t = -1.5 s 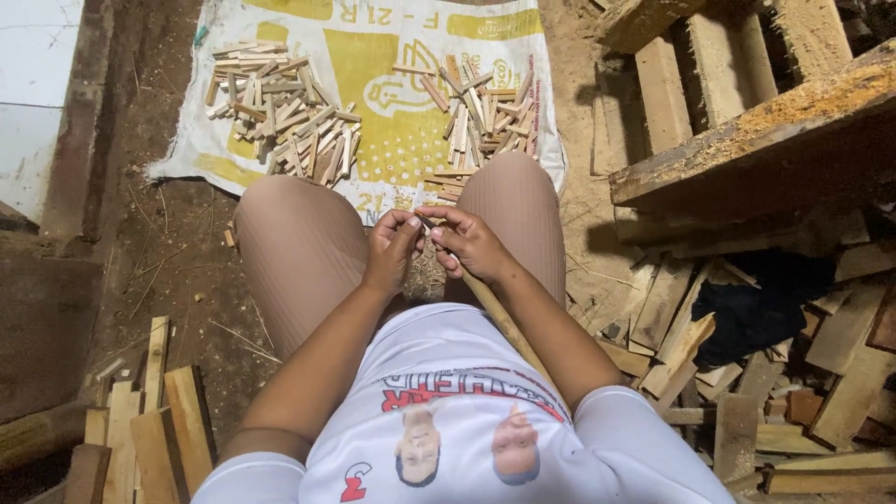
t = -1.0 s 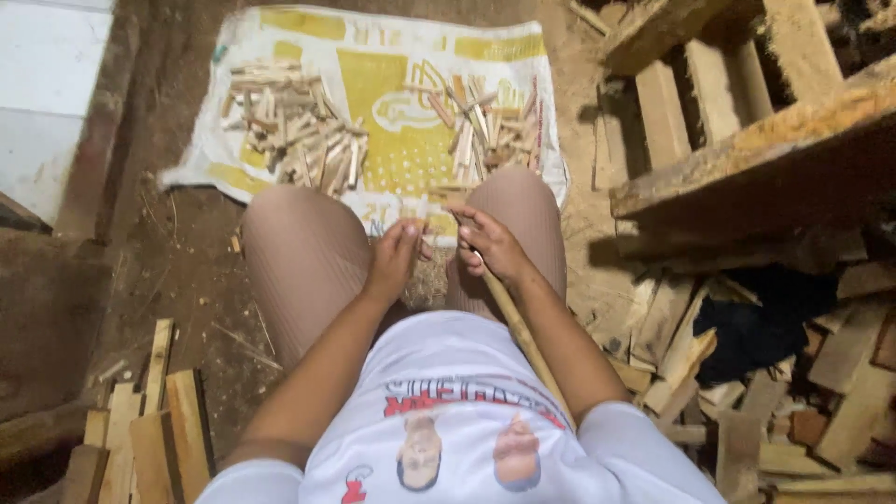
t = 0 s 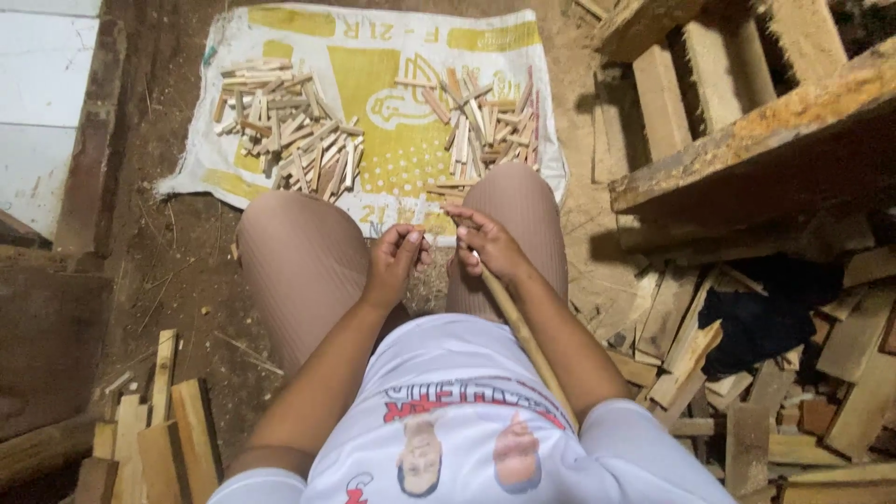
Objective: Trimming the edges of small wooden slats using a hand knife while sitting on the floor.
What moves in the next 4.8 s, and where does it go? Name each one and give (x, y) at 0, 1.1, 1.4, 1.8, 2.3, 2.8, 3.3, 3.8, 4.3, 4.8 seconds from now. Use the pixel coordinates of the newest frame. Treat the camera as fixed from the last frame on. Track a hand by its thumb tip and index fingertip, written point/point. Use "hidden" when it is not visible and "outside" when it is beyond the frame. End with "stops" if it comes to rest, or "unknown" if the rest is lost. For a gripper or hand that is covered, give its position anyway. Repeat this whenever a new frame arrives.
knife with long wooden handle: (504, 301) (506, 299) (508, 306) (462, 267) (390, 228) (410, 181) (456, 192) (362, 182) (489, 249) (490, 309)
small wooden slat: (421, 238) (411, 257) (401, 260) (411, 230) (359, 189) (323, 175) (334, 213) stops
small wooden slat: hidden hidden hidden hidden hidden hidden hidden (352, 174) (362, 206) (412, 248)
left hand: (417, 232)/(422, 235) (409, 234)/(412, 241) (401, 239)/(400, 225) (405, 235)/(395, 225) (332, 187)/(325, 196) (305, 180)/(302, 181) (328, 199)/(328, 200) (338, 156)/(339, 154) (353, 182)/(349, 171) (421, 255)/(414, 244)
right hand: (462, 231)/(451, 209) (462, 230)/(452, 210) (458, 228)/(454, 248) (404, 215)/(410, 219) (367, 167)/(371, 171) (386, 164)/(397, 169) (435, 163)/(439, 168) (340, 159)/(347, 157) (436, 164)/(410, 155) (456, 244)/(440, 230)

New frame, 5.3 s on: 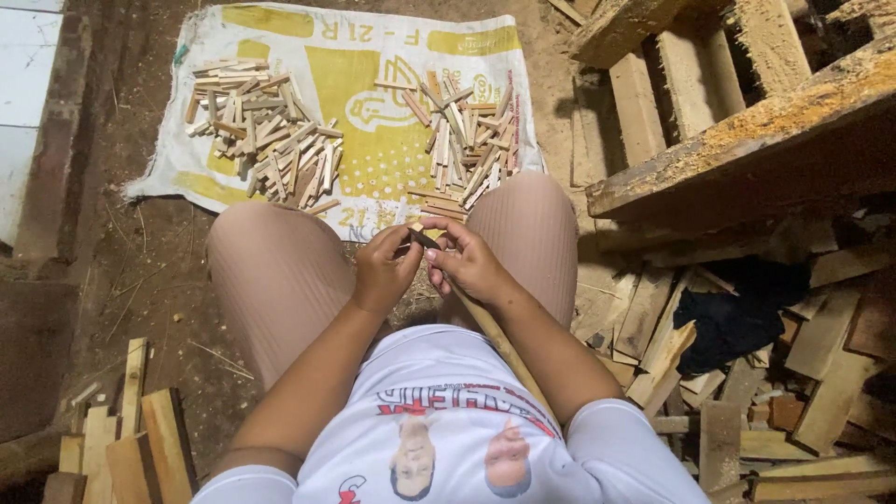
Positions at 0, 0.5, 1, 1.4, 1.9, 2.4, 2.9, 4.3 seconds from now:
knife with long wooden handle: (480, 314) (492, 313) (516, 303) (482, 313) (483, 316) (502, 307) (483, 316) (479, 316)
small wooden slat: (416, 232) (425, 231) (437, 248) (416, 232) (420, 236) (421, 246) (417, 235) (416, 236)
left hand: (414, 241)/(414, 230) (427, 239)/(425, 230) (445, 255)/(440, 246) (414, 228)/(415, 223) (421, 236)/(418, 237) (419, 242)/(422, 242) (413, 228)/(421, 230) (416, 232)/(425, 242)
right hand: (428, 253)/(422, 223) (448, 250)/(436, 224) (489, 230)/(481, 204) (442, 246)/(434, 219) (437, 249)/(428, 224) (465, 229)/(456, 205) (438, 248)/(429, 220) (436, 251)/(427, 223)

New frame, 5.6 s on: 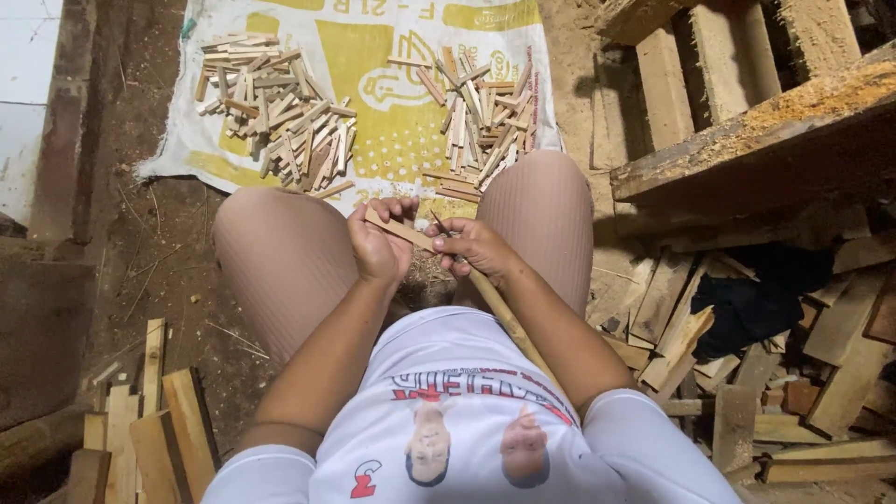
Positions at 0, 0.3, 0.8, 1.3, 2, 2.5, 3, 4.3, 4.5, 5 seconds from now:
knife with long wooden handle: (493, 301) (523, 290) (509, 301) (502, 306) (512, 305) (507, 300) (497, 304) (501, 303) (508, 299) (496, 305)
small wooden slat: (400, 231) (455, 229) (443, 238) (437, 223) (441, 225) (431, 222) stops
left hand: (359, 204)/(378, 221) (425, 239)/(444, 224) (447, 230)/(442, 221) (442, 231)/(443, 230) (446, 227)/(441, 229) (431, 217)/(443, 210) (431, 218)/(432, 221) (434, 222)/(443, 232) (429, 221)/(437, 219) (426, 216)/(433, 220)
right hand: (437, 244)/(435, 234) (475, 228)/(478, 203) (465, 223)/(458, 202) (453, 235)/(445, 212) (470, 232)/(458, 205) (465, 225)/(459, 196) (449, 234)/(444, 206) (454, 230)/(445, 208) (465, 221)/(456, 197) (446, 232)/(438, 205)

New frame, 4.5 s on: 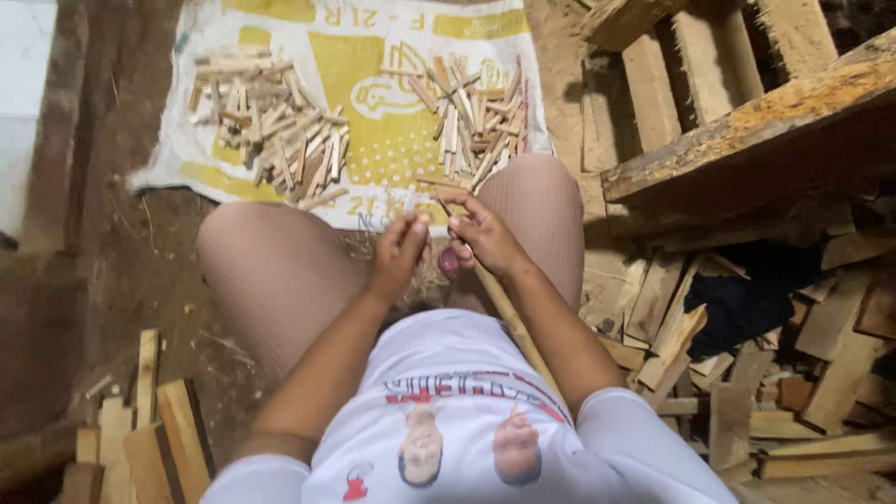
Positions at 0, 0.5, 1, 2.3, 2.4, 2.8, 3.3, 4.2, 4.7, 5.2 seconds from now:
knife with long wooden handle: (500, 298) (488, 305) (489, 303) (484, 309) (483, 304) (490, 266) (424, 245) (406, 180) (415, 141) (377, 138)
small wooden slat: (421, 227) (418, 223) (415, 227) (416, 244) (412, 241) (390, 254) (371, 211) hidden hidden hidden
small wooden slat: hidden hidden hidden hidden hidden hidden hidden hidden (414, 96) (340, 134)
left hand: (418, 224)/(426, 222) (415, 219)/(422, 223) (411, 220)/(419, 226) (402, 219)/(420, 229) (402, 221)/(419, 232) (380, 227)/(397, 224) (371, 212)/(366, 211) (314, 192)/(324, 207) (323, 159)/(322, 159) (329, 124)/(327, 121)
right hand: (455, 222)/(445, 199) (436, 234)/(427, 207) (436, 234)/(425, 210) (434, 242)/(427, 213) (432, 238)/(422, 211) (446, 170)/(434, 148) (368, 197)/(376, 198) (390, 164)/(395, 161) (401, 107)/(407, 120) (335, 119)/(349, 107)

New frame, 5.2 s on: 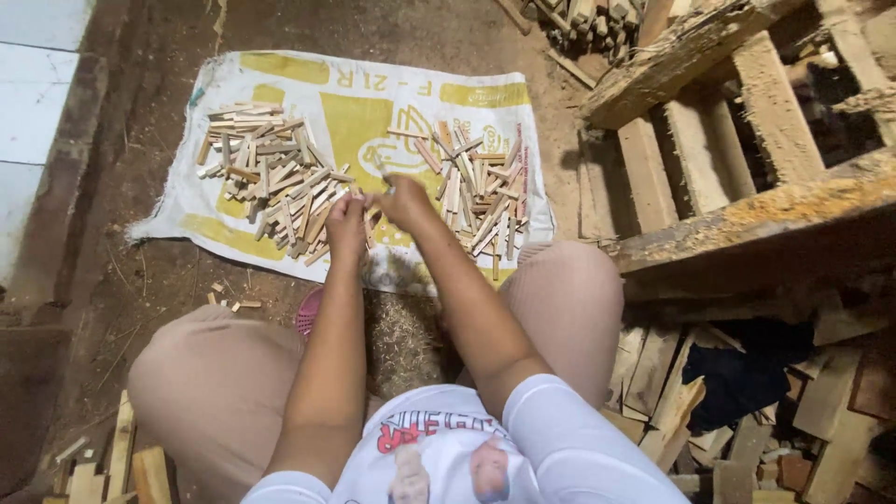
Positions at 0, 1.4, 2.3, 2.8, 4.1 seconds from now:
knife with long wooden handle: (409, 217) (524, 426) (520, 425) (538, 417) (537, 403)
small wooden slat: (371, 210) (458, 338) (452, 328) (453, 341) (460, 354)
left hand: (360, 200)/(357, 195) (462, 347)/(461, 329) (453, 328)/(451, 326) (457, 340)/(456, 338) (462, 353)/(465, 352)
right hand: (370, 199)/(381, 184) (472, 354)/(465, 322) (474, 355)/(466, 322) (495, 332)/(482, 308) (501, 321)/(490, 296)

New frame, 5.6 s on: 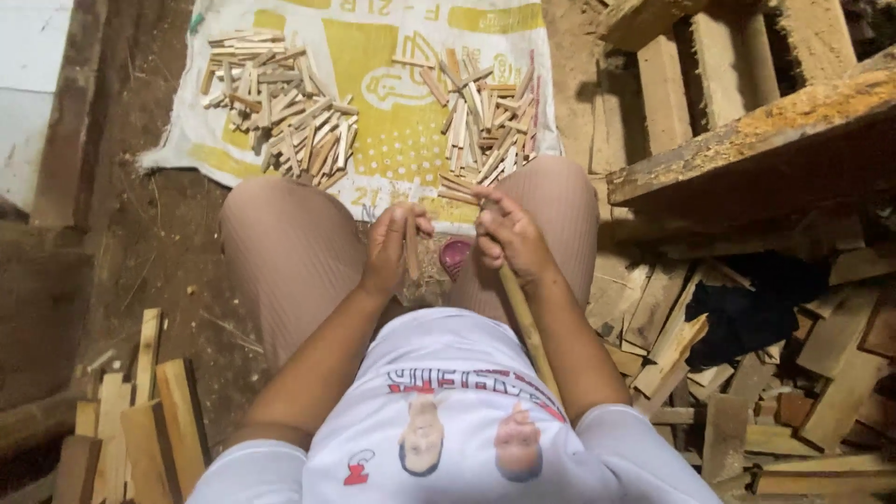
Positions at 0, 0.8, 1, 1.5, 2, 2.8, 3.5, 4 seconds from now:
small wooden slat: (412, 245) (446, 254) (458, 240) (446, 222) (453, 235) (438, 219) (441, 231) (435, 220)
left hand: (396, 209)/(424, 211) (449, 252)/(452, 238) (457, 257)/(458, 229) (444, 234)/(446, 225) (459, 238)/(455, 228) (436, 216)/(445, 214) (442, 226)/(442, 230) (440, 225)/(439, 218)
right hand: (484, 214)/(478, 188) (474, 227)/(476, 209) (473, 215)/(468, 197) (457, 235)/(453, 211) (486, 217)/(477, 197) (473, 221)/(464, 200) (475, 222)/(464, 202) (457, 234)/(451, 203)

